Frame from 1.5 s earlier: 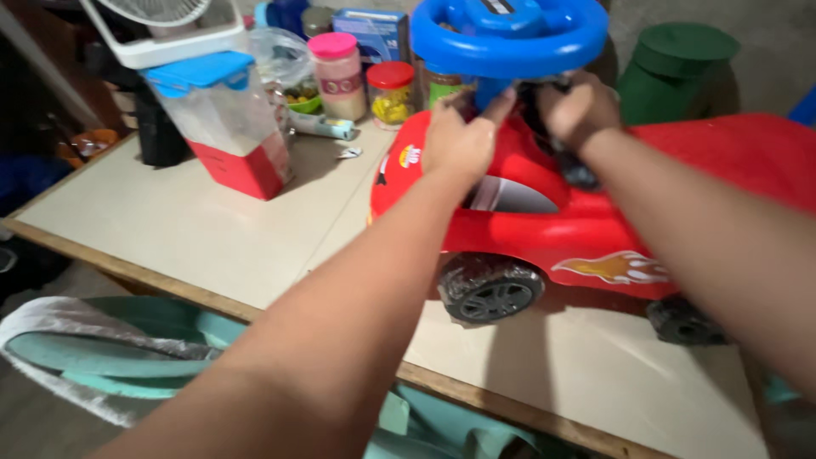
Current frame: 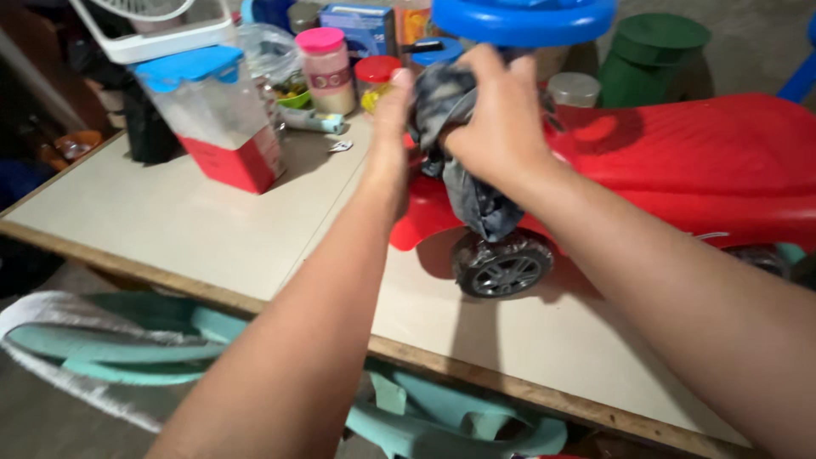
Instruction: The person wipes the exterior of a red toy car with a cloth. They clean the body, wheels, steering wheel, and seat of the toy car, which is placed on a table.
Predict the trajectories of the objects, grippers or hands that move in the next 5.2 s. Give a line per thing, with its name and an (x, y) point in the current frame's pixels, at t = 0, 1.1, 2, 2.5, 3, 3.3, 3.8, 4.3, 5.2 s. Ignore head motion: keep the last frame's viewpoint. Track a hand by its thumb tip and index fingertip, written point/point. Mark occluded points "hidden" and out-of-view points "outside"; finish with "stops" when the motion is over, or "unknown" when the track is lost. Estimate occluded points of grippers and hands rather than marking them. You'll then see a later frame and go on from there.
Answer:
red ride-on toy car: (606, 179) (595, 189) (592, 186) (587, 187) (582, 181) (580, 178) (579, 184) (588, 179) (609, 174)
gray patterned cloth: (459, 140) (436, 130) (416, 187) (389, 192) (401, 202) (458, 157) (658, 126) (593, 171) (691, 80)
left hand: (408, 86)/(418, 91) (447, 113)/(434, 77) (436, 120)/(428, 92) (385, 138)/(381, 142) (396, 185)/(360, 174) (495, 169)/(450, 130) (644, 32)/(637, 1) (545, 88)/(457, 59) (561, 121)/(553, 126)
right hand: (440, 121)/(458, 71) (528, 122)/(533, 92) (519, 126)/(518, 98) (522, 121)/(522, 96) (518, 115)/(520, 86) (522, 103)/(514, 86) (666, 22)/(647, 26) (556, 112)/(570, 86) (673, 51)/(694, 24)

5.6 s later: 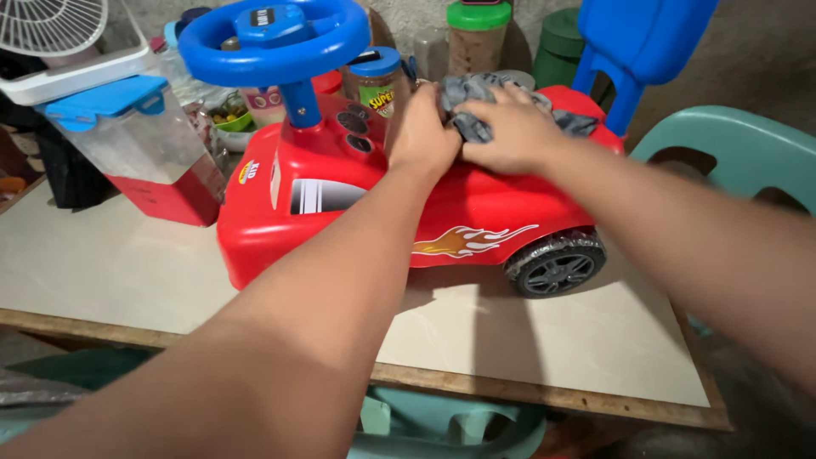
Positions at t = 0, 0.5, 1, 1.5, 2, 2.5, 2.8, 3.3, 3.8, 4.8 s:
gray patterned cloth: (504, 108) (541, 96) (532, 134) (496, 220) (475, 206) (501, 119) (516, 110) (550, 147) (521, 157) (548, 155)
left hand: (449, 122)/(437, 90) (469, 97)/(445, 97) (459, 104)/(450, 117) (464, 102)/(457, 116) (454, 109)/(453, 115) (479, 117)/(446, 88) (489, 138)/(453, 88) (491, 141)/(463, 111) (452, 133)/(419, 82) (473, 133)/(451, 110)
right hand: (462, 150)/(456, 102) (483, 136)/(470, 91) (494, 155)/(503, 112) (494, 259)/(458, 248) (503, 254)/(463, 218) (467, 130)/(463, 96) (491, 113)/(491, 91) (518, 137)/(550, 90) (495, 146)/(496, 107) (548, 211)/(550, 161)

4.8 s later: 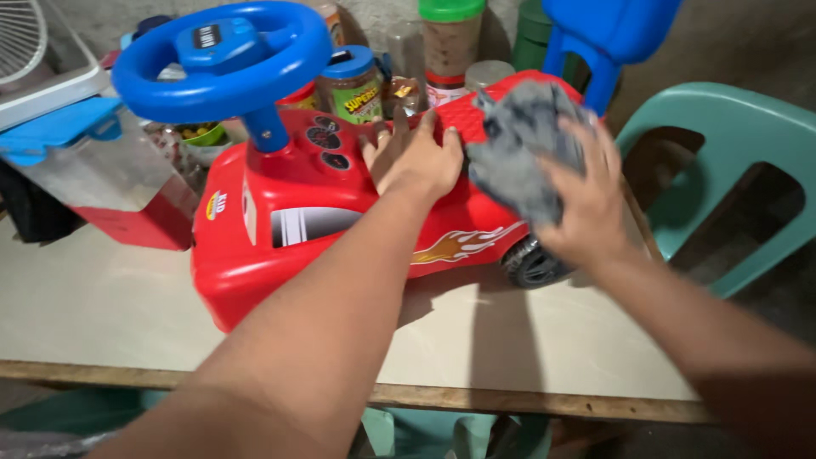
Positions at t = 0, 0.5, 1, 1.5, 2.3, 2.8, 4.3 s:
red ride-on toy car: (405, 198) (408, 192) (428, 195) (409, 182) (425, 180) (425, 176) (430, 172)
gray patterned cloth: (533, 150) (619, 181) (513, 126) (489, 116) (379, 140) (408, 98) (258, 48)
left hand: (454, 132)/(429, 108) (459, 133)/(429, 108) (444, 128)/(434, 116) (316, 175)/(259, 128) (283, 108)/(245, 108) (314, 133)/(264, 112) (168, 13)/(191, 55)
right hand: (537, 208)/(535, 157) (583, 172)/(649, 151) (453, 136)/(481, 101) (426, 129)/(446, 97) (335, 153)/(354, 120) (402, 25)/outside (180, 6)/outside

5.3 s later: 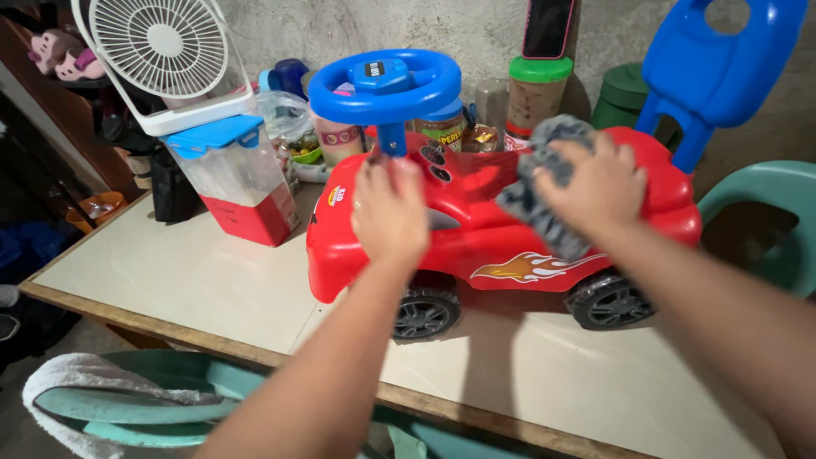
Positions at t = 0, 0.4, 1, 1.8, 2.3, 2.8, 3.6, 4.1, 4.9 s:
red ride-on toy car: (500, 214) (499, 205) (506, 197) (511, 194) (512, 193) (500, 194) (492, 192) (484, 196) (484, 199)
gray patterned cloth: (551, 185) (495, 257) (484, 283) (455, 324) (463, 332) (470, 337) (463, 329) (455, 338) (462, 345)
left hand: (405, 160)/(382, 156) (436, 189)/(414, 164) (403, 239)/(408, 189) (415, 260)/(395, 251) (414, 260)/(390, 253) (425, 247)/(404, 238) (398, 254)/(399, 248) (429, 261)/(398, 264) (407, 269)/(411, 263)
right hand: (540, 178)/(556, 148) (521, 312)/(494, 274) (486, 312)/(473, 268) (454, 309)/(465, 260) (476, 301)/(507, 261) (476, 294)/(502, 273) (458, 301)/(465, 283) (437, 306)/(443, 280) (467, 314)/(464, 283)

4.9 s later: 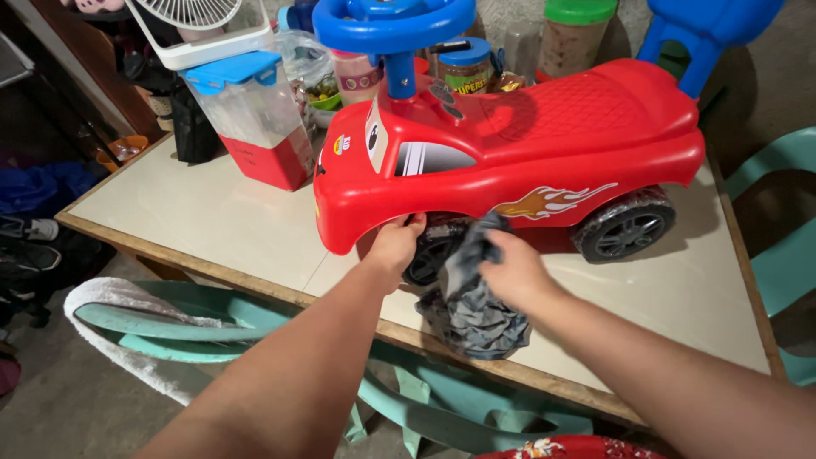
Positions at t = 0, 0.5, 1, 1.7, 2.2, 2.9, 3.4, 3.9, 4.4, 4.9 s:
gray patterned cloth: (474, 293) (479, 297) (484, 299) (472, 290) (468, 296) (454, 289) (453, 289) (481, 294) (491, 293) (488, 293)
left hand: (423, 217)/(428, 212) (419, 213)/(418, 211) (458, 228)/(434, 207) (442, 212)/(431, 217) (437, 201)/(418, 200) (445, 200)/(421, 202) (450, 207)/(424, 201) (415, 212)/(396, 207) (471, 220)/(388, 230) (436, 220)/(422, 214)
right hand: (481, 263)/(481, 234) (489, 282)/(508, 248) (502, 275)/(515, 242) (468, 277)/(467, 247) (486, 280)/(510, 247) (435, 285)/(446, 224) (430, 281)/(444, 231) (464, 277)/(479, 261) (466, 281)/(472, 234) (467, 277)/(464, 247)

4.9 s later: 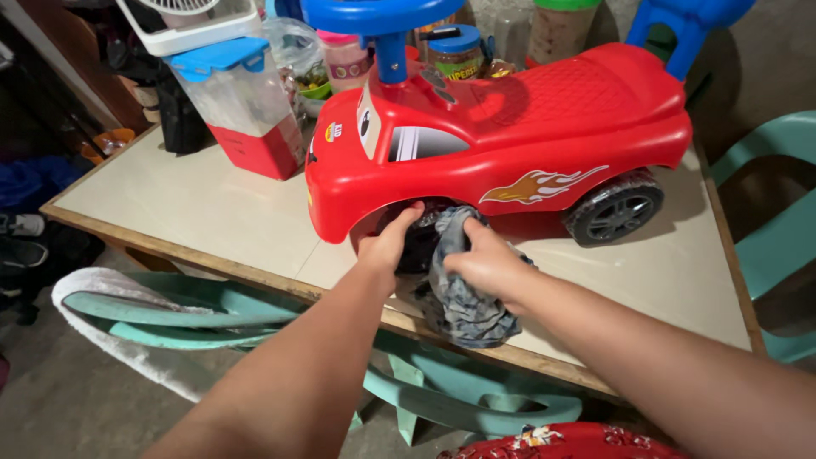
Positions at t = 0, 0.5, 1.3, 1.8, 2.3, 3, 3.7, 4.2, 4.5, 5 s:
gray patterned cloth: (472, 280) (465, 284) (470, 286) (461, 286) (467, 279) (474, 282) (474, 292) (459, 299) (468, 292) (467, 292)
left hand: (421, 210)/(407, 205) (439, 205)/(389, 194) (402, 209)/(361, 211) (449, 206)/(406, 193) (413, 205)/(398, 205) (441, 208)/(369, 233) (445, 226)/(422, 190) (439, 221)/(414, 196) (447, 224)/(411, 196) (441, 215)/(398, 188)
right hand: (451, 265)/(449, 236) (452, 273)/(456, 243) (450, 268)/(452, 239) (441, 272)/(444, 249) (425, 266)/(441, 212) (461, 268)/(457, 233) (459, 272)/(465, 241) (455, 272)/(451, 247) (455, 265)/(457, 243) (448, 262)/(450, 230)

